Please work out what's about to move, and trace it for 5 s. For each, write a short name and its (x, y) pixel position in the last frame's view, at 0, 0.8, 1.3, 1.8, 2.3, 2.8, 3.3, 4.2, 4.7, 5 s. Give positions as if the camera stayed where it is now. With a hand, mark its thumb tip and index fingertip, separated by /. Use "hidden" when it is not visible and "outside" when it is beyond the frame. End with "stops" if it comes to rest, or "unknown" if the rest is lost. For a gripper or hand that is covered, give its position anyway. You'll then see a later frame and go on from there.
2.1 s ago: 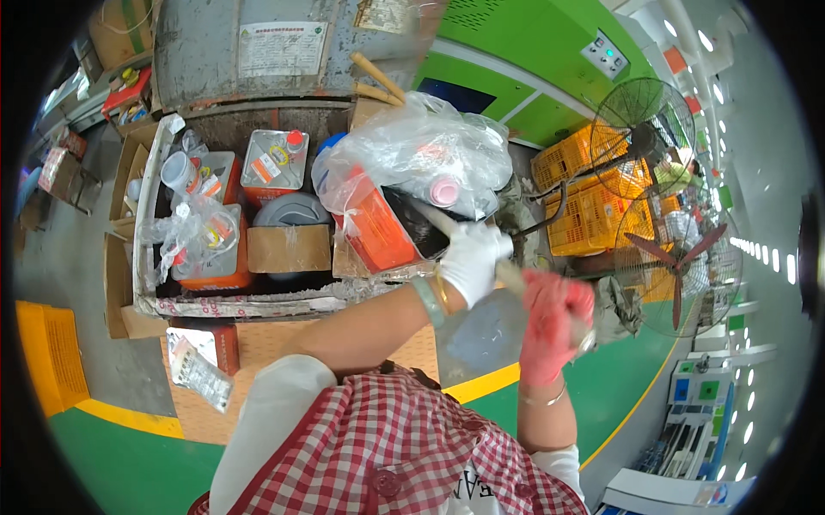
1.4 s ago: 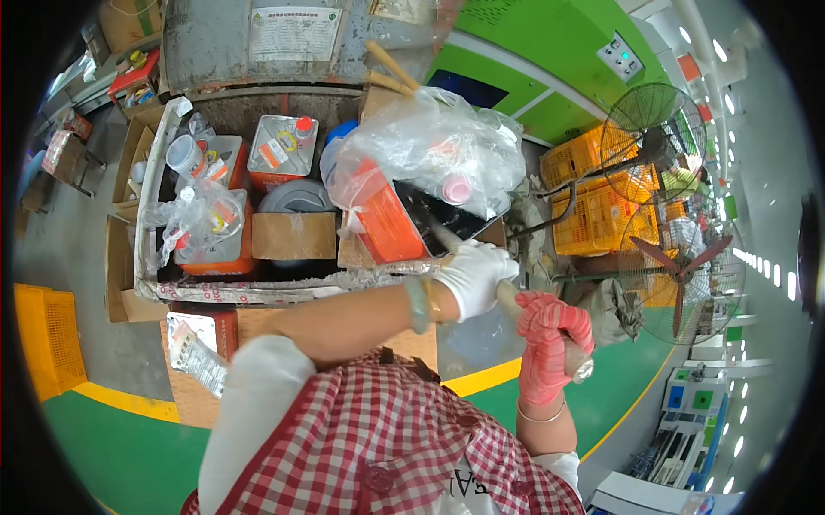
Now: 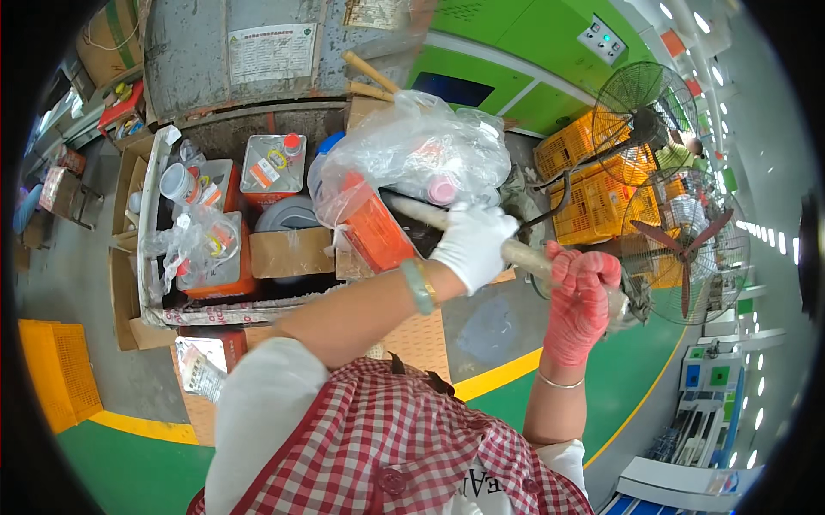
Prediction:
long pale stirring pole: (513, 252) (511, 288) (480, 273) (513, 279) (503, 298) (493, 281) (499, 272) (485, 249) (481, 272) (500, 272)
left hand: (501, 248)/(504, 238) (517, 283)/(517, 275) (491, 258)/(492, 252) (520, 271)/(517, 261) (483, 303)/(498, 284) (458, 254)/(479, 260) (483, 245)/(495, 253) (485, 223)/(490, 236) (488, 249)/(488, 262) (500, 250)/(501, 260)
right hand: (591, 267)/(588, 274) (543, 322)/(549, 326) (480, 309)/(481, 313) (524, 325)/(535, 326) (563, 339)/(561, 328) (512, 340)/(524, 335) (546, 286)/(542, 290) (559, 273)/(559, 287) (525, 301)/(523, 308) (562, 278)/(560, 275)

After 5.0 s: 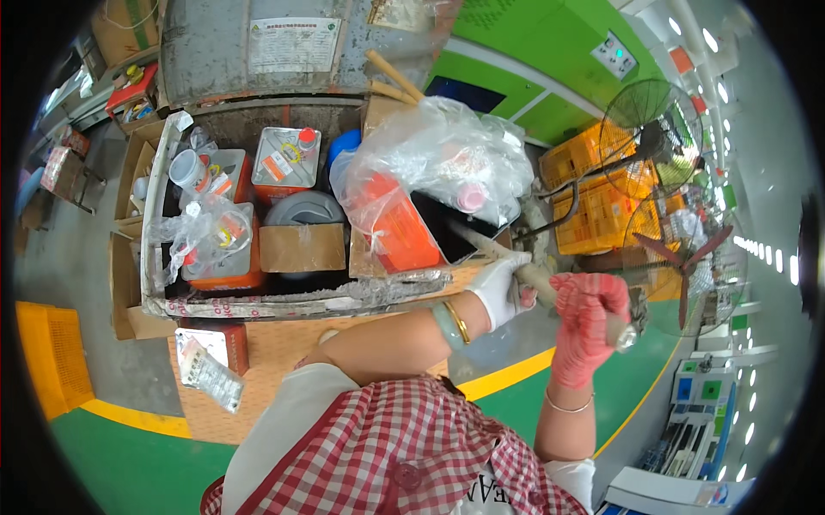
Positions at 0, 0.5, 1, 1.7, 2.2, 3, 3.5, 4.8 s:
long pale stirring pole: (532, 276) (536, 246) (511, 276) (503, 294) (536, 266) (550, 267) (521, 262) (616, 321)
left hand: (527, 255)/(527, 265) (522, 225)/(525, 234) (518, 258)/(523, 269) (503, 273)/(505, 283) (531, 249)/(530, 260) (559, 250)/(553, 262) (515, 237)/(517, 249) (378, 386)/(382, 381)
right hand: (596, 282)/(594, 279) (619, 266)/(618, 263) (539, 306)/(541, 314) (541, 341)/(543, 340) (589, 290)/(588, 288) (606, 297)/(604, 285) (593, 286)/(589, 274) (631, 333)/(628, 325)

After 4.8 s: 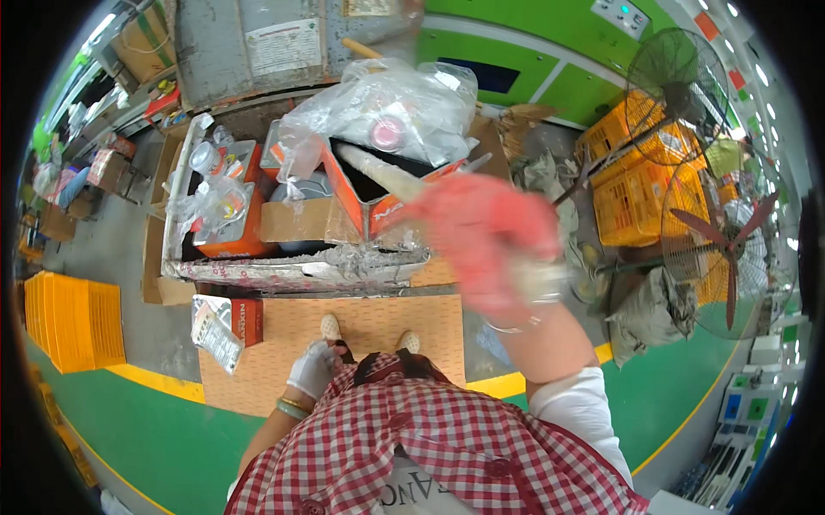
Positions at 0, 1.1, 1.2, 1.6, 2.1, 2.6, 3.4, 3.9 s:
long pale stirring pole: (432, 203) (384, 206) (396, 204) (517, 183) (522, 189) (509, 203) (504, 185) (515, 186)
left hand: (320, 343)/(330, 341) (254, 350)/(261, 349) (255, 348)/(262, 346) (287, 358)/(294, 356) (299, 367)/(303, 366) (303, 371)/(307, 378) (302, 367)/(307, 367) (304, 367)/(304, 369)
right hand: (495, 238)/(480, 219) (574, 82)/(581, 86) (619, 85)/(621, 87) unknown

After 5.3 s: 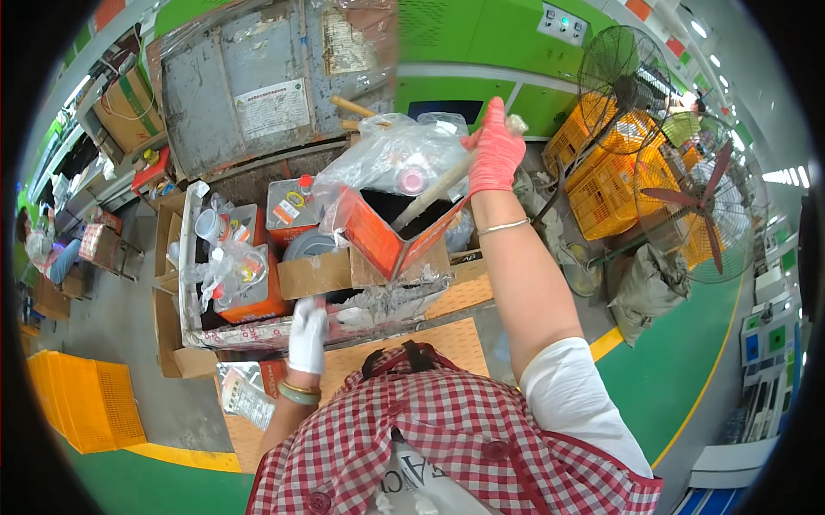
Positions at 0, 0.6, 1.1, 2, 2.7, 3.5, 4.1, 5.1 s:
long pale stirring pole: (449, 179) (415, 129) (346, 125) (329, 170) (341, 159) (390, 187) (418, 114) (568, 193)
left hand: (321, 311)/(322, 302) (430, 147)/(426, 142) (373, 138)/(369, 138) (372, 181)/(378, 166) (391, 179)/(399, 162) (412, 192)/(414, 187) (424, 145)/(436, 104) (310, 312)/(316, 305)
right hand: (503, 92)/(491, 112) (392, 53)/(399, 81) (294, 99)/(305, 94) (291, 176)/(285, 156) (299, 171)/(309, 155) (334, 161)/(337, 156) outside (744, 145)/(721, 141)

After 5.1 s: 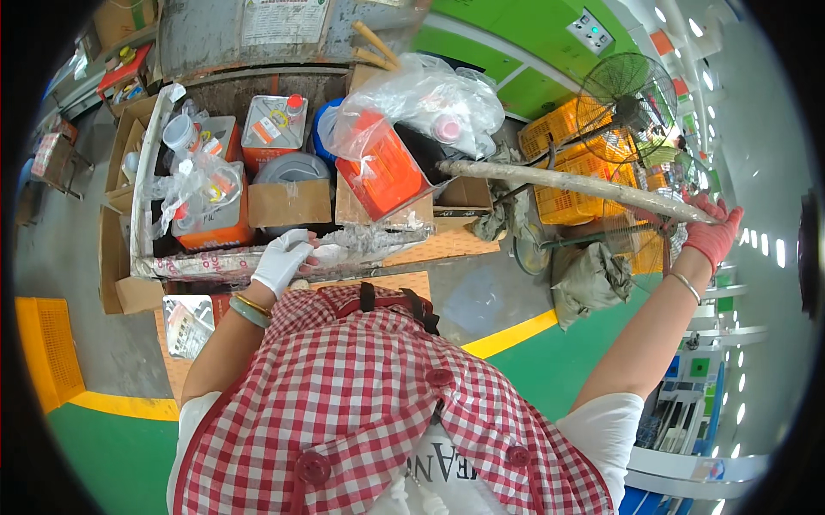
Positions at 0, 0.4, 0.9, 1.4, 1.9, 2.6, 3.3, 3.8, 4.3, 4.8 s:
long pale stirring pole: (583, 185) (598, 185) (538, 150) (488, 123) (469, 137) (487, 142) (601, 145) (621, 139) (631, 147) (582, 170)
left hand: (309, 244)/(314, 237) (328, 258)/(334, 251) (332, 275)/(333, 267) (305, 294)/(305, 289) (288, 290)/(288, 285) (275, 269)/(276, 264) (323, 275)/(323, 272) (328, 284)/(329, 279) (324, 291)/(325, 285) (315, 301)/(315, 296)
right hand: (736, 209)/(719, 198) (746, 224)/(731, 210) (623, 136)/(613, 141) (549, 104)/(546, 109) (509, 121)/(505, 125) (518, 114)/(516, 121) (752, 135)/(734, 132) unknown

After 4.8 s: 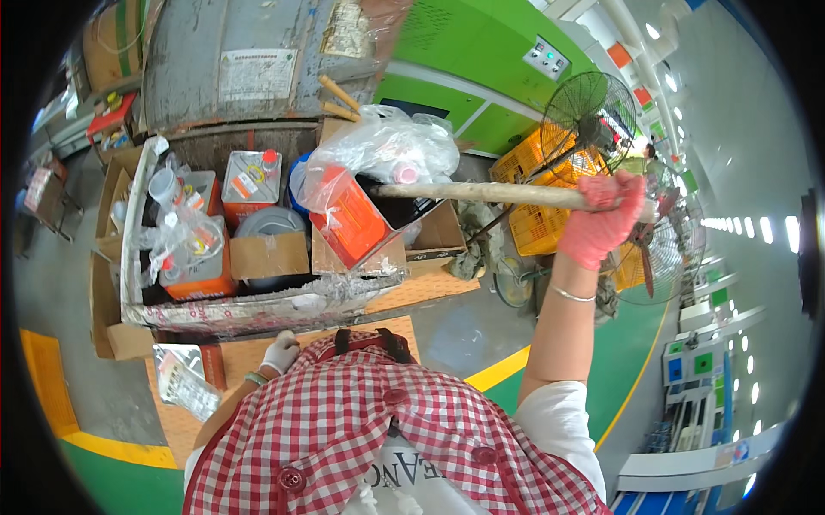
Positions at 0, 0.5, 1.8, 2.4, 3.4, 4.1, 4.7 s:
long pale stirring pole: (513, 193) (503, 230) (494, 226) (492, 227) (473, 222) (473, 222) hidden
left hand: (296, 348)/(296, 344) (279, 333)/(279, 326) (278, 223)/(271, 215) (274, 282)/(264, 275) (291, 303)/(284, 298) (285, 455)/(281, 451) outside
right hand: (637, 186)/(615, 178) (574, 229)/(563, 231) (547, 243)/(537, 240) (543, 252)/(530, 247) (514, 267)/(502, 259) (368, 389)/(366, 382) (228, 482)/(226, 473)

